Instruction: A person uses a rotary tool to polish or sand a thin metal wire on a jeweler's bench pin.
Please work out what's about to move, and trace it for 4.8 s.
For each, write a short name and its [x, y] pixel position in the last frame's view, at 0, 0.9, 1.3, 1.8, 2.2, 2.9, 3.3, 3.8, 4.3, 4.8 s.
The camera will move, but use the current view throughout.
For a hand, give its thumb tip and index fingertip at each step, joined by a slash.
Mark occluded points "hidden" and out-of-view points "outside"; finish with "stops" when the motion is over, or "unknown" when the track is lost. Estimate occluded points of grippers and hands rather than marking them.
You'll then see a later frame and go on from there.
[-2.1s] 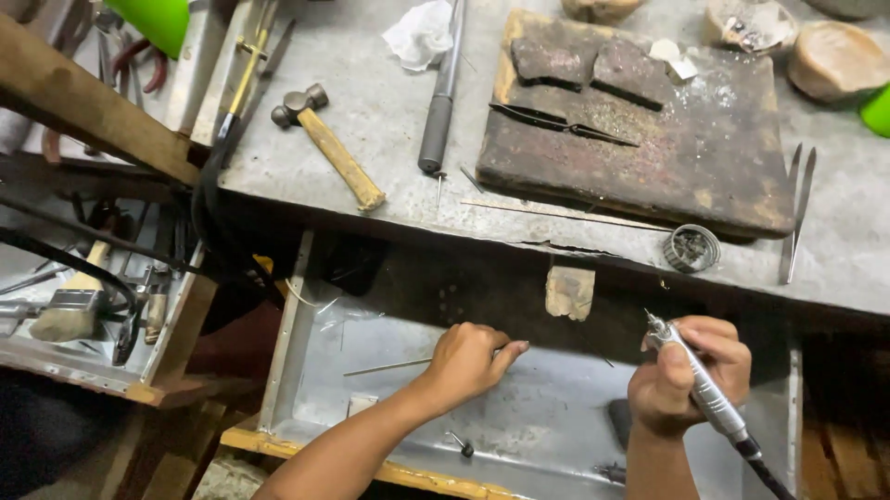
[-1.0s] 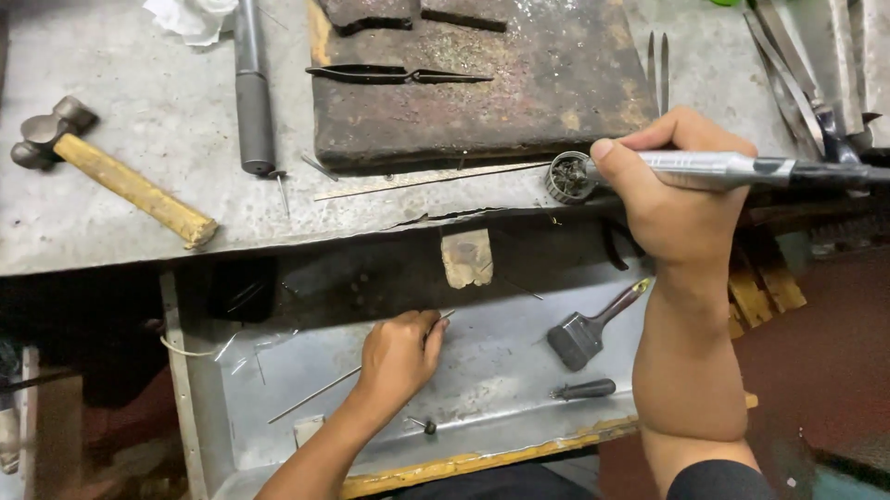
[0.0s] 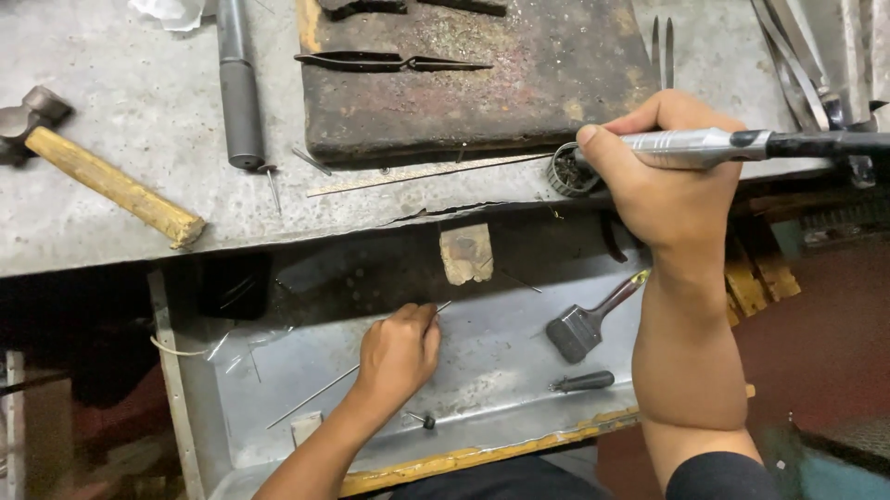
silver rotary tool handpiece: [681, 147] [532, 337] [497, 331] [495, 326] [501, 329] stops
thin flat metal wire: [359, 367] [365, 327] stops
left hand: [430, 324]/[430, 327] [431, 278]/[440, 278] [430, 280]/[437, 280] [427, 287]/[436, 272] stops
right hand: [587, 125]/[610, 145] [474, 315]/[505, 285] [448, 304]/[479, 284] [449, 289]/[481, 284] [453, 283]/[482, 287] [452, 282]/[485, 287] [451, 296]/[487, 286] stops

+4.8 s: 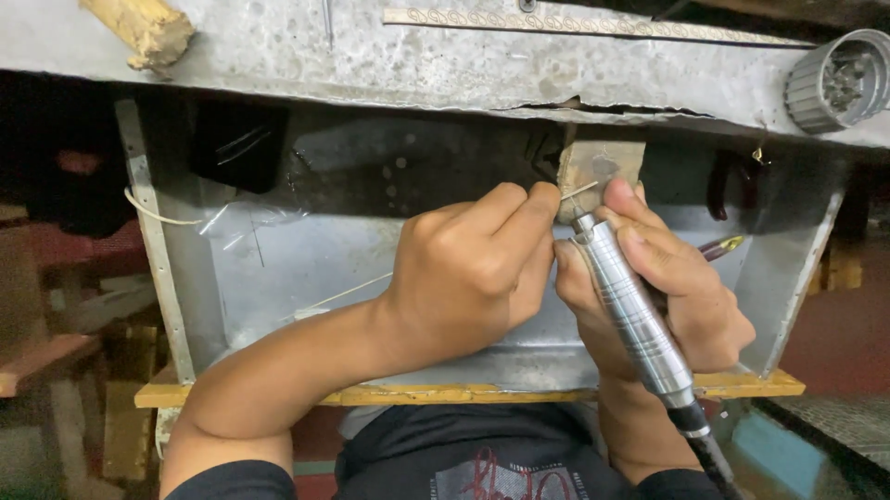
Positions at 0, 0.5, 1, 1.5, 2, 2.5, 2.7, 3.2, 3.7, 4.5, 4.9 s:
right hand: [555, 237]/[625, 241] [557, 238]/[624, 244] [568, 241]/[629, 241] [554, 233]/[620, 241] [559, 232]/[621, 246] [556, 235]/[623, 242] [567, 223]/[629, 247] [569, 215]/[624, 243] [568, 222]/[621, 243] [576, 225]/[628, 241] [570, 230]/[621, 239]

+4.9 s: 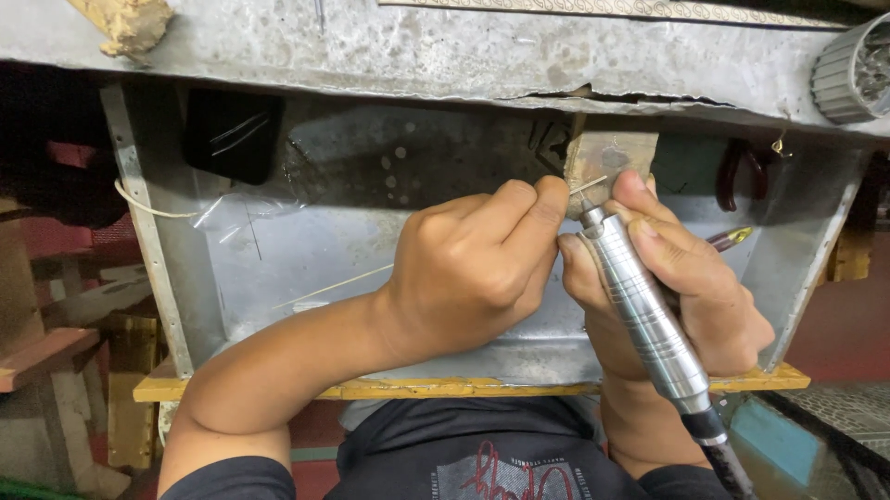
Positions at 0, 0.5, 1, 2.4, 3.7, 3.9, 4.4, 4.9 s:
right hand: [576, 226]/[631, 237] [576, 221]/[639, 246] [594, 239]/[644, 242] [563, 240]/[629, 244] [568, 223]/[638, 241] [571, 215]/[640, 240] [590, 227]/[635, 241] [572, 226]/[640, 244]

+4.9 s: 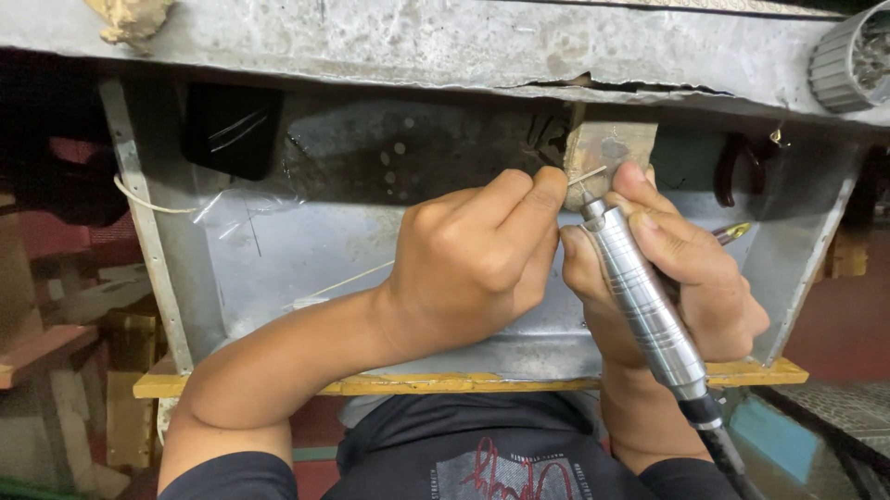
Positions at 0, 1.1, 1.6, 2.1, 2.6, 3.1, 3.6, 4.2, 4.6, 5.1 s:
right hand: [571, 217]/[639, 234] [573, 213]/[637, 235] [563, 216]/[623, 232] [568, 215]/[640, 234] [565, 218]/[626, 230] [569, 210]/[641, 231] [583, 200]/[645, 235] [565, 209]/[637, 232] [571, 214]/[641, 233] [560, 221]/[631, 230]

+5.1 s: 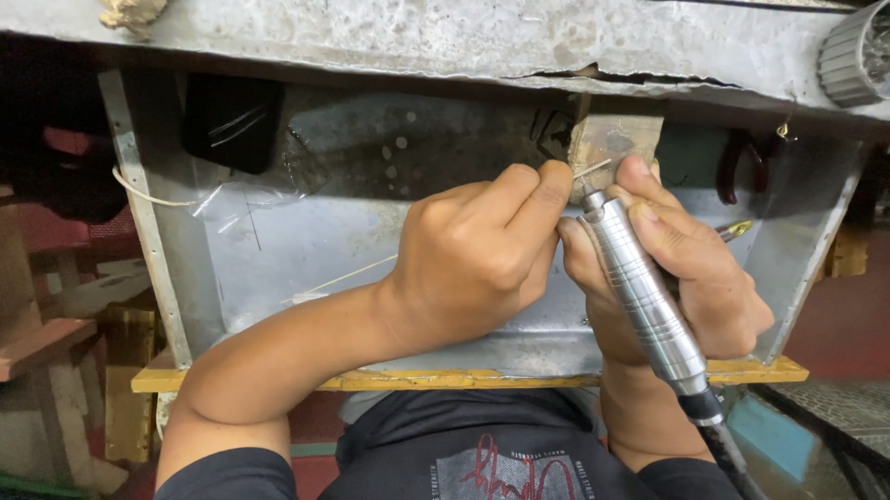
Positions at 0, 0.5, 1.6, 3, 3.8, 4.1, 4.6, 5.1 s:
thin flat metal wire: [445, 232] [446, 234] [446, 233] [447, 235] [447, 234] [447, 234] [467, 220] [477, 224]
left hand: [535, 200]/[561, 174] [533, 203]/[562, 174] [534, 198]/[562, 172] [532, 201]/[561, 175] [527, 200]/[560, 176] [537, 203]/[562, 181] [544, 187]/[558, 210] [551, 187]/[522, 234]
right hand: [563, 215]/[635, 223] [571, 217]/[645, 228] [583, 201]/[645, 230] [572, 206]/[643, 226] [562, 205]/[632, 222] [570, 215]/[645, 234] [579, 249]/[652, 222] [574, 246]/[647, 223]

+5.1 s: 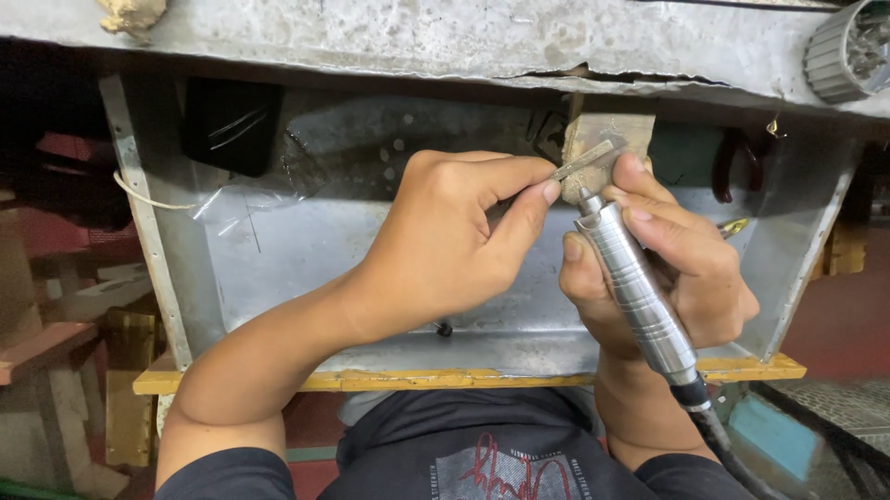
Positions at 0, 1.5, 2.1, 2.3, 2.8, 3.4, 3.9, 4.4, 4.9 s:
thin flat metal wire: [473, 222] [472, 224] [454, 227] stops
left hand: [546, 185]/[517, 232] [552, 182]/[509, 231] [535, 196]/[540, 203] [537, 200]/[549, 183] [532, 198]/[554, 170] [533, 201]/[553, 173] [530, 198]/[552, 170] [535, 198]/[554, 177] [531, 195]/[552, 170]
right hand: [569, 243]/[641, 220] [568, 236]/[638, 220] [569, 244]/[634, 221] [570, 237]/[635, 220] [571, 209]/[633, 220] [572, 227]/[638, 218] [564, 214]/[637, 216] [569, 222]/[636, 218] [569, 200]/[632, 216]

